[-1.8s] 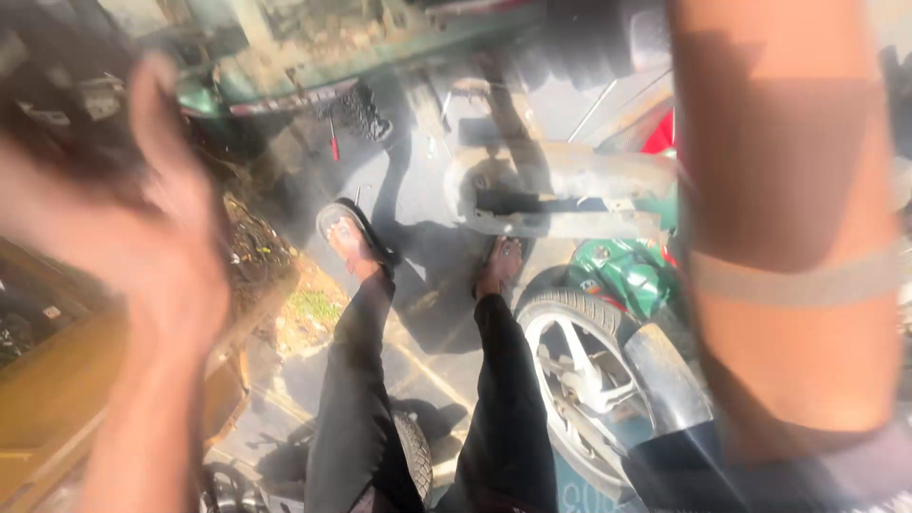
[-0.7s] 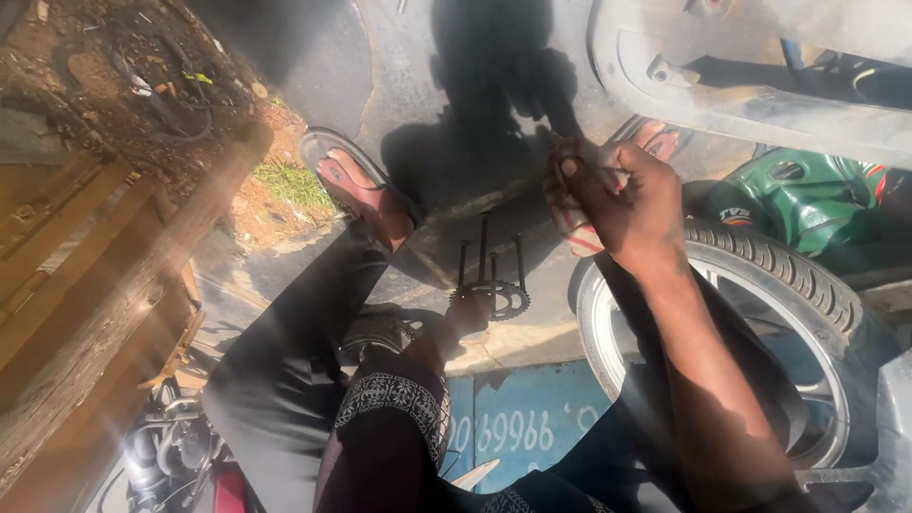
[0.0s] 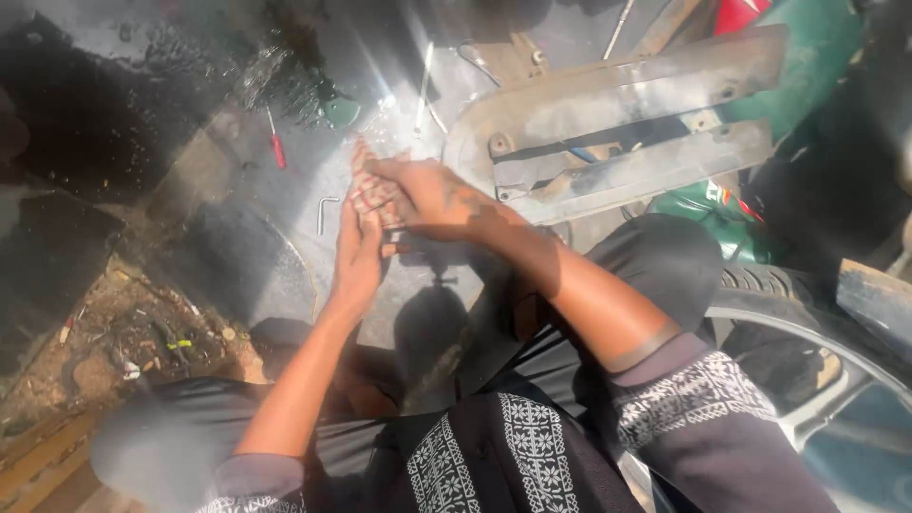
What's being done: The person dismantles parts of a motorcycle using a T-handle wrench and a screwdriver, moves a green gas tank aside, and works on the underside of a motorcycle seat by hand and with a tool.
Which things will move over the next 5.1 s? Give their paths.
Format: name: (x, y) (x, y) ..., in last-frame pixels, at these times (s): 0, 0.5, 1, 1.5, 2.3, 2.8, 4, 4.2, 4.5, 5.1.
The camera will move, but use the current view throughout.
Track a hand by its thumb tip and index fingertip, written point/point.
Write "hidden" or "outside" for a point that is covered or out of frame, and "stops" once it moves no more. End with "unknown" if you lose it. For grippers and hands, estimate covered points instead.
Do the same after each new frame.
grey U-shaped chain cover: (613, 135) (616, 146) (582, 231) outside outside outside outside outside outside outside
red striped rag: (376, 185) (407, 290) (407, 308) stops
long orange-handled screwdriver: hidden hidden hidden hidden (464, 183) (459, 182) (295, 216) (267, 250) (206, 260) (384, 187)
left hand: (377, 223)/(370, 190) (405, 312)/(414, 297) (391, 337)/(390, 273) (410, 500)/(354, 394) (125, 386)/(171, 328) (33, 413)/(126, 336) (38, 454)/(67, 391) (3, 474)/(29, 410) outside outside
right hand: (394, 222)/(368, 169) (511, 195)/(510, 170) (439, 217)/(455, 189) (372, 393)/(351, 319) (452, 163)/(479, 156) (445, 204)/(459, 200) (323, 232)/(352, 199) (293, 258)/(319, 227) (225, 271)/(236, 236) (409, 186)/(412, 169)

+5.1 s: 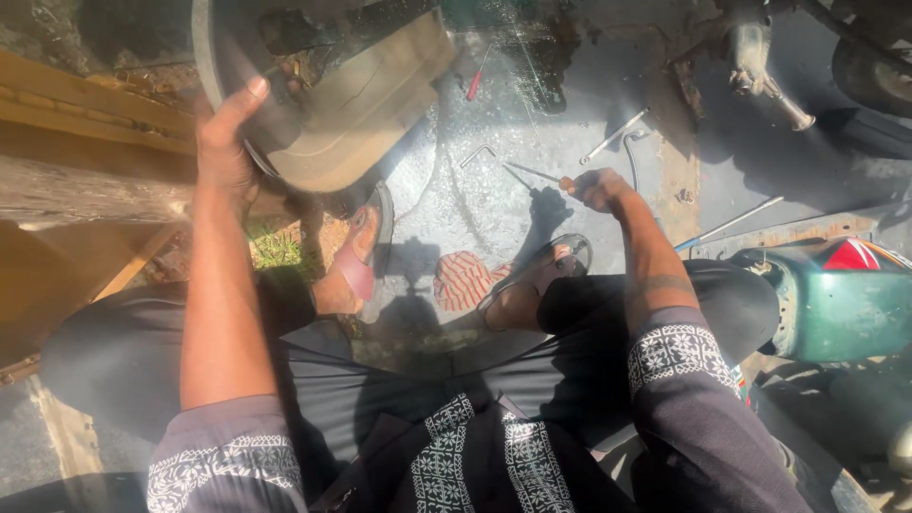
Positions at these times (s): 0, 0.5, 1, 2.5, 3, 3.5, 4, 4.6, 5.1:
grey U-shaped chain cover: (328, 88) (367, 108) (373, 81) (332, 111) (326, 109) (297, 108) (341, 114) (363, 106) (356, 107)
long orange-handled screwdriver: (553, 178) (524, 184) stops
small red-handled screwdriver: (476, 80) (476, 80) (476, 80) (387, 162) (373, 168) (365, 185) (374, 181) (415, 174) (426, 154)
left hand: (258, 90)/(269, 60) (306, 140)/(304, 110) (329, 143)/(327, 93) (218, 136)/(247, 138) (218, 137)/(231, 124) (238, 134)/(205, 100) (278, 163)/(275, 110) (302, 147)/(306, 107) (291, 148)/(307, 124)
right hand: (575, 191)/(583, 183) (505, 143)/(500, 123) (506, 144)/(506, 133) (370, 177)/(367, 161) (361, 173)/(361, 162) (356, 188)/(354, 177) (377, 186)/(372, 175) (411, 174)/(412, 169) (425, 160)/(425, 154)

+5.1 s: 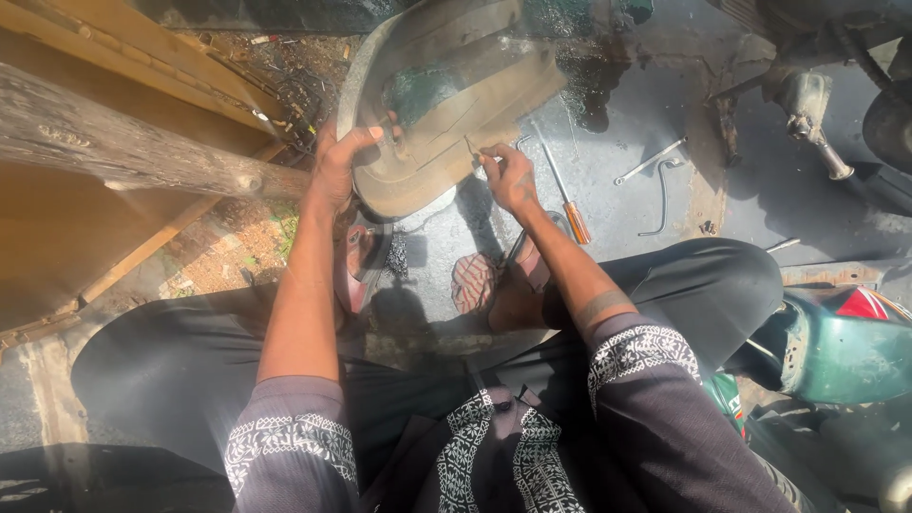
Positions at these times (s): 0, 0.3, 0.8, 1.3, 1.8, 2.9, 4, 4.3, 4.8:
grey U-shaped chain cover: (445, 103) (455, 102) (444, 102) (436, 102) (438, 104) (385, 99) (453, 25) (452, 22) (432, 40)
small red-handled screwdriver: (480, 157) (452, 179) (454, 173) (428, 200) (445, 194) (444, 162) (461, 138) (451, 140) (424, 155)
left hand: (376, 136)/(389, 113) (379, 139)/(391, 111) (374, 138)/(388, 115) (375, 133)/(384, 111) (374, 136)/(382, 115) outside/(353, 26) outside outside outside
right hand: (480, 162)/(479, 156) (459, 180)/(456, 171) (455, 176)/(455, 169) (424, 196)/(423, 191) (444, 187)/(443, 183) (440, 167)/(439, 159) (461, 138)/(457, 133) (451, 138)/(445, 135) (422, 152)/(414, 147)

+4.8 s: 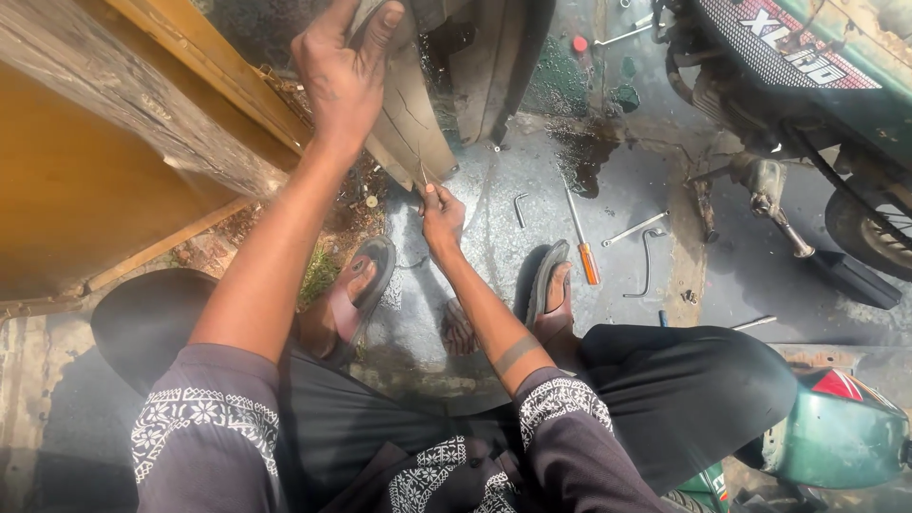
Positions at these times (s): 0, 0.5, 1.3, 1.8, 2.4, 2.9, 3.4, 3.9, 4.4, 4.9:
grey U-shaped chain cover: (449, 71) (446, 85) (413, 72) (413, 72) (406, 74) (383, 74) (380, 78) (401, 75) (462, 117) (411, 100)
small red-handled screwdriver: (429, 188) (428, 206) (415, 174) (415, 178) (434, 186) (436, 188) (432, 193) (382, 175) (396, 96) (373, 86)
left hand: (399, 7)/outside (390, 31)/(381, 6) (371, 32)/outside (353, 52)/outside (345, 56)/(302, 2) (326, 53)/outside (325, 51)/outside (345, 55)/(298, 4) (391, 40)/(380, 33) (414, 20)/outside
right hand: (428, 184)/(421, 181) (424, 204)/(421, 205) (414, 181)/(413, 173) (416, 182)/(413, 177) (432, 185)/(431, 180) (433, 189)/(433, 181) (429, 193)/(430, 188) (377, 171)/(378, 158) (397, 108)/(391, 91) (398, 60)/(390, 44)

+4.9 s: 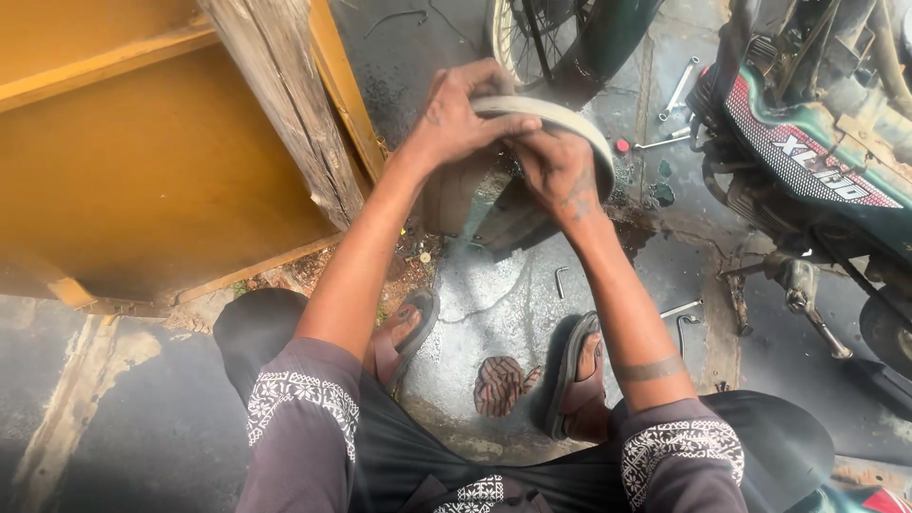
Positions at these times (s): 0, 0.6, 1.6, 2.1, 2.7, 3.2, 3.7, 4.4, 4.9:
grey U-shaped chain cover: (516, 171) (495, 154) (498, 157) (492, 205) (547, 185) (520, 216) (504, 194) (502, 204) (502, 202)
small red-handled screwdriver: (479, 158) (459, 146) (451, 144) (456, 205) (521, 204) (490, 248) (459, 273) (466, 277) (454, 282)
left hand: (532, 115)/(507, 94) (480, 94)/(486, 77) (480, 94)/(488, 89) (538, 169)/(527, 157) (490, 178)/(514, 142) (482, 241)/(487, 189) (463, 193)/(470, 183) (469, 197)/(470, 194) (474, 201)/(474, 196)
right hand: (511, 141)/(508, 129) (466, 159)/(454, 143) (469, 158)/(454, 140) (484, 217)/(463, 200) (531, 215)/(524, 197) (482, 252)/(480, 241) (457, 273)/(454, 265) (458, 277)/(458, 272) (453, 279)/(449, 273)

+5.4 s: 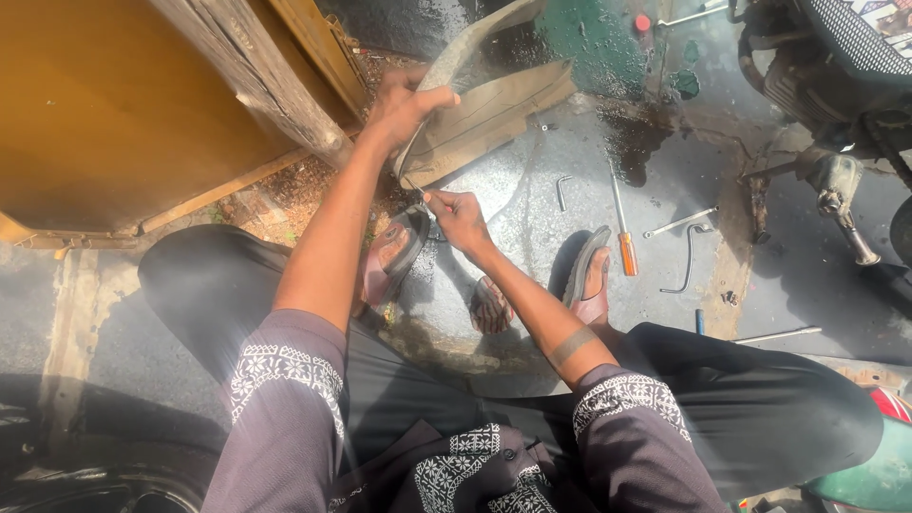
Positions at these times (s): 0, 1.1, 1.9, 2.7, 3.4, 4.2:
grey U-shaped chain cover: (477, 97) (485, 98) (495, 98) (511, 97) (500, 100) (496, 100)
small red-handled screwdriver: (428, 197) (480, 171) (497, 179) (478, 189) (479, 194) (485, 191)
left hand: (450, 98)/(452, 90) (463, 98)/(463, 87) (469, 93)/(467, 82) (475, 88)/(468, 93) (466, 86)/(462, 93) (464, 87)/(457, 98)
right hand: (433, 195)/(432, 197) (476, 177)/(480, 170) (489, 188)/(490, 183) (485, 194)/(483, 186) stops

